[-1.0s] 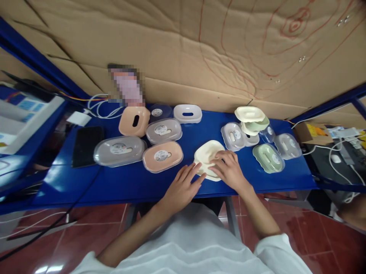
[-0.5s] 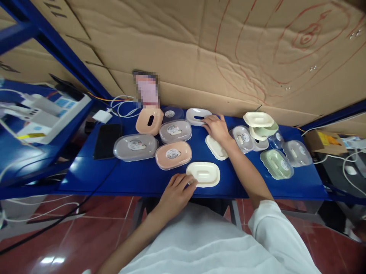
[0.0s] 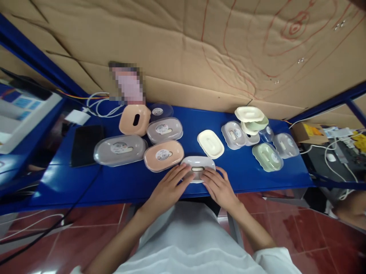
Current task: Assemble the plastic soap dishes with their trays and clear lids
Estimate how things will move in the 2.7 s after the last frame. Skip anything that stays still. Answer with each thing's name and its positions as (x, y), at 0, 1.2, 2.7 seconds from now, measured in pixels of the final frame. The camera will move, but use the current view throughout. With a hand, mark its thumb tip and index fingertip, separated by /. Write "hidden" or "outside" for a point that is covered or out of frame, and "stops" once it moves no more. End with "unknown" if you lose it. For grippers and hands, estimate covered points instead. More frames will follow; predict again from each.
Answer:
pale lavender slotted soap dish: (198, 168) (191, 175) (193, 176)
clear lid with round sticker: (160, 112) (158, 113) (193, 173)
left hand: (183, 183)/(194, 176) (186, 188)/(190, 182) (183, 187)/(186, 168)
right hand: (205, 185)/(197, 178) (185, 117)/(168, 112) (204, 190)/(193, 171)

